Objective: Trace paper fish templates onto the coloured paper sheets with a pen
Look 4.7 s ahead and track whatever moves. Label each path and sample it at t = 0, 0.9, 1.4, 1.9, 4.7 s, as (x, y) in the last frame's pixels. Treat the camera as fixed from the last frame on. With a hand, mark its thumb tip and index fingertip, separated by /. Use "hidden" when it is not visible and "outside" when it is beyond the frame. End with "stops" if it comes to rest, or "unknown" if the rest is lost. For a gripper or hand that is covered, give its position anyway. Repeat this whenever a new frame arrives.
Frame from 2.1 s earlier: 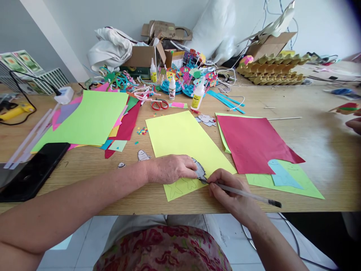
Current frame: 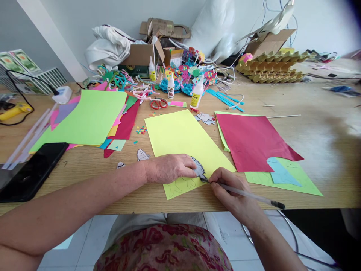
clear pen with black cap: (243, 193) (254, 187) (260, 183) (261, 184) hidden
grey-blue paper fish template: (199, 169) (200, 170) (197, 170) (191, 152) hidden
left hand: (188, 173)/(197, 180) (191, 173)/(196, 178) (192, 170)/(198, 167) (188, 153)/(187, 150) (154, 157)/(159, 163)

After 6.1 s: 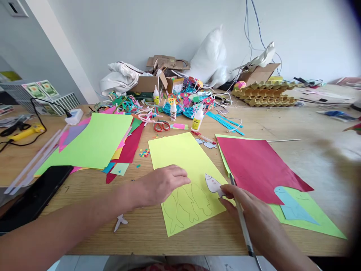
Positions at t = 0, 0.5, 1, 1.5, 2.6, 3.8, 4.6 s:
clear pen with black cap: (241, 216) (237, 222) (235, 227) (238, 223) (257, 211) hidden hidden
pale pinkish-white paper fish template: (214, 185) (213, 191) stops
left hand: (175, 182)/(191, 187) (192, 183)/(205, 187) (197, 189)/(205, 191) (198, 190)/(208, 191) (191, 186)/(205, 191) (195, 189)/(206, 193) (193, 190)/(206, 193)
right hand: (225, 196)/(221, 192) (225, 203)/(217, 195) (224, 207)/(216, 198) (226, 203)/(216, 198) (236, 194)/(232, 189) (200, 141)/(201, 138) (201, 142)/(202, 139)

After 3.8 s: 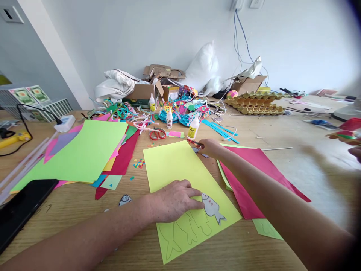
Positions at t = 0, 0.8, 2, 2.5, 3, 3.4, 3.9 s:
clear pen with black cap: hidden hidden (220, 139) (231, 181) (223, 184) (244, 175) (247, 186)
dark-edged grey paper fish template: (204, 154) (204, 155) (211, 152) (225, 199) stops
left hand: (193, 204)/(205, 207) (190, 205)/(204, 208) (187, 202)/(203, 207) (195, 202)/(204, 211) (202, 205)/(209, 211) (200, 204)/(213, 211) (195, 203)/(206, 213)
right hand: (197, 150)/(197, 146) (198, 151)/(198, 147) (213, 150)/(212, 149) (225, 193)/(225, 192) (224, 196)/(225, 197) (239, 183)/(240, 189) (256, 204)/(241, 186)

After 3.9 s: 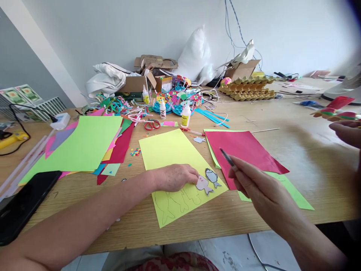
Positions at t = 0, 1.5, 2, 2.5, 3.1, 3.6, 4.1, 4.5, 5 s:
clear pen with black cap: (228, 159) (224, 196) (226, 194) (246, 199) (228, 185) (225, 184) (222, 183) (221, 183) (219, 181)
left hand: (187, 180)/(197, 188) (155, 152)/(172, 156) (183, 168)/(198, 180) (194, 174)/(199, 184) (197, 178)/(199, 183) (197, 178)/(198, 183) (195, 177)/(198, 183) (192, 172)/(197, 182) (195, 172)/(196, 177)
right hand: (234, 172)/(223, 160) (209, 186)/(207, 190) (208, 183)/(207, 188) (217, 183)/(206, 180) (208, 186)/(206, 187) (207, 185)/(205, 187) (204, 182)/(204, 185) (202, 181)/(202, 183) (201, 177)/(200, 178)

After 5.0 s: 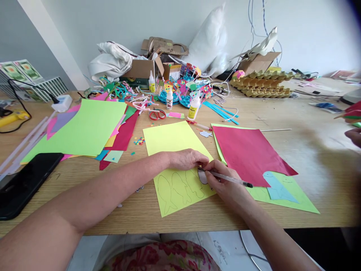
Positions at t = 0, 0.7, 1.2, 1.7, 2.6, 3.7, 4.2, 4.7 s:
clear pen with black cap: (226, 177) (227, 177) (227, 178) (225, 176) (234, 191) (245, 190) (246, 191) (247, 195)
left hand: (200, 165)/(201, 171) (197, 165)/(202, 171) (196, 165)/(202, 173) (198, 165)/(201, 171) (202, 177)/(202, 177) (205, 180)/(202, 177) (205, 180)/(205, 180) (206, 181)/(205, 181)
right hand: (206, 172)/(205, 173) (207, 172)/(205, 174) (208, 175)/(206, 176) (206, 170)/(205, 172) (212, 184)/(212, 187) (220, 185)/(220, 187) (221, 187)/(221, 188) (223, 189)/(222, 191)

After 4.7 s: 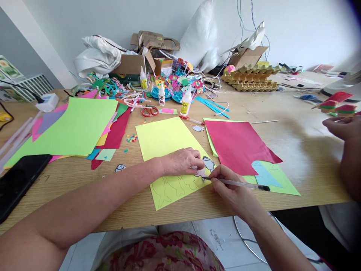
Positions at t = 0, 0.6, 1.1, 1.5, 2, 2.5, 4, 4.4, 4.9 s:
clear pen with black cap: (236, 183) (240, 189) (242, 189) (244, 189) (242, 188) (239, 176) (241, 179) stops
left hand: (199, 173)/(198, 173) (202, 175)/(203, 183) stops

